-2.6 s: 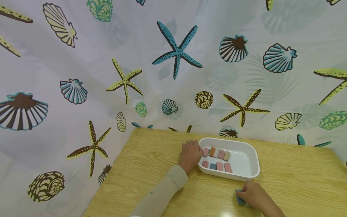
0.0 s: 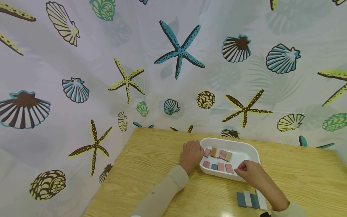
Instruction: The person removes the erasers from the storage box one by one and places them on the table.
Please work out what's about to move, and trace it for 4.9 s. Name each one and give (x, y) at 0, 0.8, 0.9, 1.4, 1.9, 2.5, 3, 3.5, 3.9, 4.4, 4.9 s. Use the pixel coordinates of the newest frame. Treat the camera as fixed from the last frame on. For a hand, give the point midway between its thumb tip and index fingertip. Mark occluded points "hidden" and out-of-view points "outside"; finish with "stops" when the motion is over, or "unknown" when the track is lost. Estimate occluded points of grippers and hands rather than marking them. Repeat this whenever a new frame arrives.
pink eraser: (229, 168) (229, 168) (229, 168) (228, 168) (227, 167) (228, 166) (229, 159) (231, 167) (233, 180) (231, 189) (232, 195)
right hand: (235, 168) (231, 165) (231, 165) (229, 166) (228, 165) (228, 163) (227, 157) (228, 165) (231, 176) (231, 186) (231, 193)

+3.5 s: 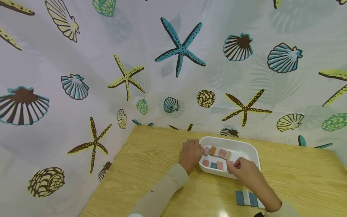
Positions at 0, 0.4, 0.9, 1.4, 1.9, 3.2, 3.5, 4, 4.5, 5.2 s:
pink eraser: (230, 166) (232, 179) (230, 188) (231, 194) (231, 195) (231, 196) stops
right hand: (228, 164) (230, 175) (230, 185) (231, 191) (232, 192) (230, 191) (229, 185) (229, 160) (231, 156) (228, 153)

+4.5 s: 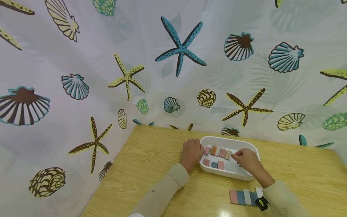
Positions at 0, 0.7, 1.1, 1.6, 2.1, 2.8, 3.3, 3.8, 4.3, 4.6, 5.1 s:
tan eraser: (228, 155) (228, 155) (227, 155) (227, 155) (226, 154) (224, 157) (223, 167) (223, 182) (224, 191) (225, 193) (227, 194)
right hand: (231, 155) (229, 152) (229, 151) (228, 151) (225, 152) (223, 153) (223, 162) (222, 175) (223, 184) (225, 187) (226, 188)

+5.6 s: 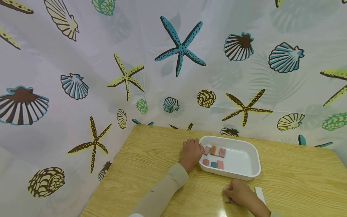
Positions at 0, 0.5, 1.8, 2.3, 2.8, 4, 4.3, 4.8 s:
right hand: (226, 189) (225, 190) (226, 158) (224, 153) (222, 154) (221, 151) (222, 152) (219, 153)

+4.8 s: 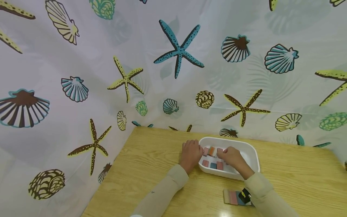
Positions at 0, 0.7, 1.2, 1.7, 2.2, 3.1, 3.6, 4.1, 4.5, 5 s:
dusty pink eraser: (220, 153) (220, 161) (219, 176) (221, 188) (220, 192) (219, 194) stops
right hand: (219, 153) (220, 159) (218, 173) (220, 184) (219, 188) (218, 191) (220, 169) (221, 160) stops

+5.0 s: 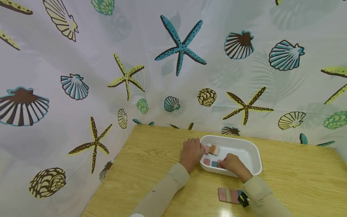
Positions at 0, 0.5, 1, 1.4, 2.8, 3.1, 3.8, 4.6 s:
pink eraser: (221, 163) (220, 163) (221, 159) (228, 157) (257, 207) stops
right hand: (221, 160) (219, 159) (221, 156) (226, 152) (253, 201) (256, 205) (253, 203) (231, 161)

